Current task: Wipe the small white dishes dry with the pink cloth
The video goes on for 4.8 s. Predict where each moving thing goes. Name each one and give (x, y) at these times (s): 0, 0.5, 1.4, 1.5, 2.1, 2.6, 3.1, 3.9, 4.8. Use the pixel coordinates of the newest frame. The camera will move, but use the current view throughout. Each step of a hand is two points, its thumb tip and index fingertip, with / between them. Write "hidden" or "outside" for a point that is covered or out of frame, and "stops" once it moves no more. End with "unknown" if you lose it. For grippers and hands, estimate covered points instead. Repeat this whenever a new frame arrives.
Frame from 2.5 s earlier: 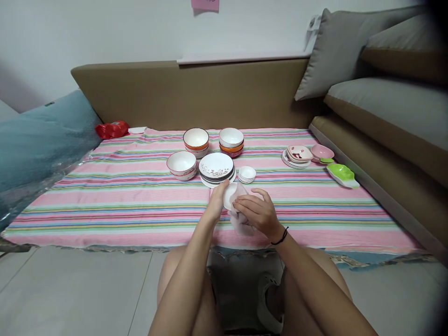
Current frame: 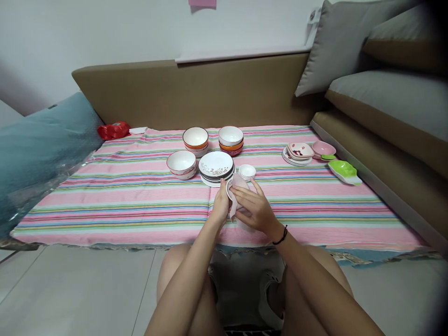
pale pink cloth: (237, 203) (242, 212) (239, 206) (238, 206) (240, 202) (233, 206) (236, 205) (236, 207) (241, 211)

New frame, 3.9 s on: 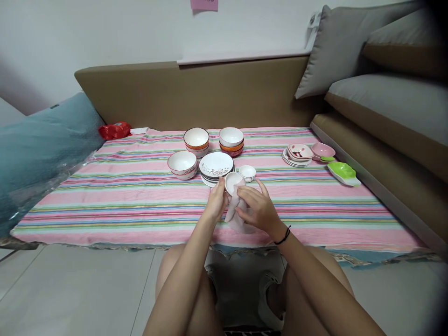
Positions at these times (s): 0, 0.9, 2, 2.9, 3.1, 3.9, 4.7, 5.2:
small white dish: (234, 184) (235, 188) (234, 184) (236, 189) (235, 191) (235, 200) stops
left hand: (224, 177)/(234, 180) (226, 179)/(235, 180) (226, 178)/(231, 175) (227, 180)/(236, 179) (227, 179)/(239, 182) (229, 181)/(236, 191) (230, 182)/(236, 193) (231, 188)/(236, 191)
right hand: (238, 208)/(234, 196) (237, 211)/(235, 198) (234, 212)/(232, 190) (236, 207)/(234, 189) (235, 209)/(233, 189) (232, 220)/(228, 195) stops

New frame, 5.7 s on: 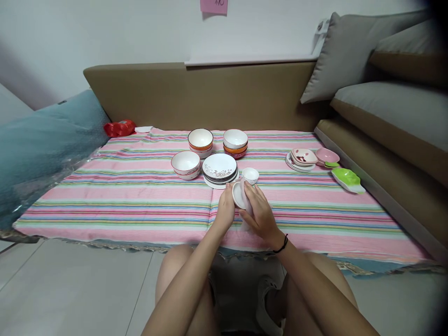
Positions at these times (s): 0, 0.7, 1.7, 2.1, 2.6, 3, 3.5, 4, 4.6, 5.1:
left hand: (230, 183)/(242, 183) (227, 180)/(235, 177) (241, 187)/(243, 180) (237, 184)/(241, 178) (235, 183)/(239, 176) (235, 183)/(241, 178) (244, 192)/(246, 183) (234, 192)/(236, 184) (242, 199)/(248, 195) (238, 195)/(243, 191)
right hand: (238, 211)/(242, 185) (234, 222)/(234, 194) (234, 222)/(239, 188) (239, 212)/(245, 181) (234, 222)/(235, 191) (238, 215)/(241, 187) (242, 209)/(239, 190) (255, 191)/(258, 184) (253, 196)/(247, 196) (252, 194)/(250, 191)

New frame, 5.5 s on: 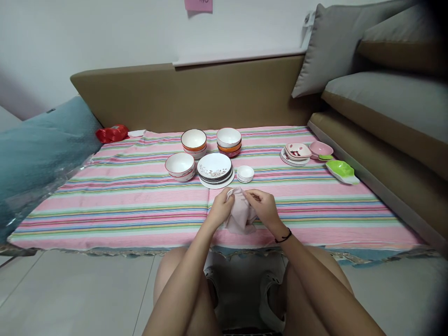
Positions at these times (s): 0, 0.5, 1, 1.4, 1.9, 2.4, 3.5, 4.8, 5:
small white dish: (237, 199) (244, 196) (244, 196) (243, 198) (243, 197) (245, 196) (243, 201) (248, 197) (250, 192)
pale pink cloth: (240, 211) (243, 208) (241, 208) (240, 212) (239, 208) (243, 210) (242, 214) (245, 210) (249, 208)
left hand: (234, 196)/(240, 193) (239, 203)/(233, 189) (227, 188)/(229, 191) (237, 196)/(235, 194) (229, 190)/(229, 195) (238, 195)/(237, 194) (237, 197)/(236, 197) (242, 195)/(236, 200) (249, 204)/(241, 211)
right hand: (245, 193)/(243, 198) (252, 191)/(253, 197) (254, 190)/(256, 199) (249, 193)/(248, 197) (251, 191)/(250, 197) (251, 191)/(251, 186) (246, 196)/(246, 197) (254, 188)/(252, 192) (258, 185)/(255, 185)

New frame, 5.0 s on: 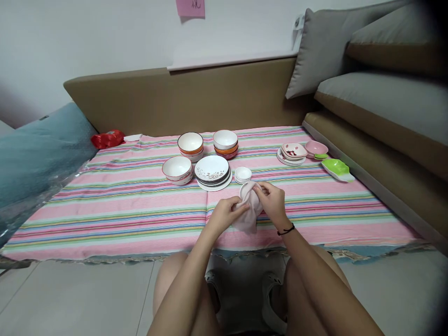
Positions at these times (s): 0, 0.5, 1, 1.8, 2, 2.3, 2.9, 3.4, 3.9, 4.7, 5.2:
small white dish: (248, 193) (246, 197) (246, 196) (233, 186) (236, 184) (238, 185) (239, 189) (242, 195) stops
pale pink cloth: (248, 210) (248, 212) (250, 211) (252, 204) (251, 201) (248, 207) (249, 199) (248, 206) stops
left hand: (248, 206)/(239, 213) (239, 194)/(244, 196) (241, 194)/(245, 195) (226, 185)/(226, 182) (230, 186)/(230, 190) (232, 188)/(236, 187) (239, 196)/(235, 188) (246, 205)/(243, 188) stops
right hand: (256, 187)/(253, 187) (250, 188)/(248, 186) (250, 190)/(251, 191) (260, 183)/(257, 183) (263, 181)/(255, 179) (252, 188)/(243, 181) (257, 186)/(247, 180) (255, 189)/(242, 187) (243, 194)/(233, 185) (245, 193)/(237, 186) (245, 196)/(241, 189)

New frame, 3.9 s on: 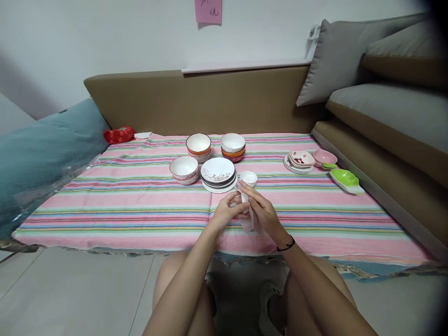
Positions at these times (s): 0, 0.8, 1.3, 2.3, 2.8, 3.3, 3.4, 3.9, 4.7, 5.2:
pale pink cloth: (249, 212) (250, 212) (251, 213) (248, 213) (249, 213) (249, 215) (249, 215) (250, 217) (253, 220) (257, 216)
left hand: (250, 206)/(247, 192) (251, 208)/(245, 191) (250, 206)/(246, 193) (252, 214)/(243, 187) (249, 207)/(243, 187) (254, 220)/(246, 188) (254, 218)/(244, 188) (250, 213)/(242, 186) (255, 214)/(246, 187) (251, 207)/(245, 188)
right hand: (250, 198)/(240, 188) (251, 197)/(244, 189) (252, 200)/(248, 193) (249, 201)/(243, 188) (247, 203)/(242, 189) (251, 196)/(244, 187) (252, 195)/(243, 187) (250, 194)/(242, 195) (255, 193)/(256, 203) (255, 195)/(258, 182)

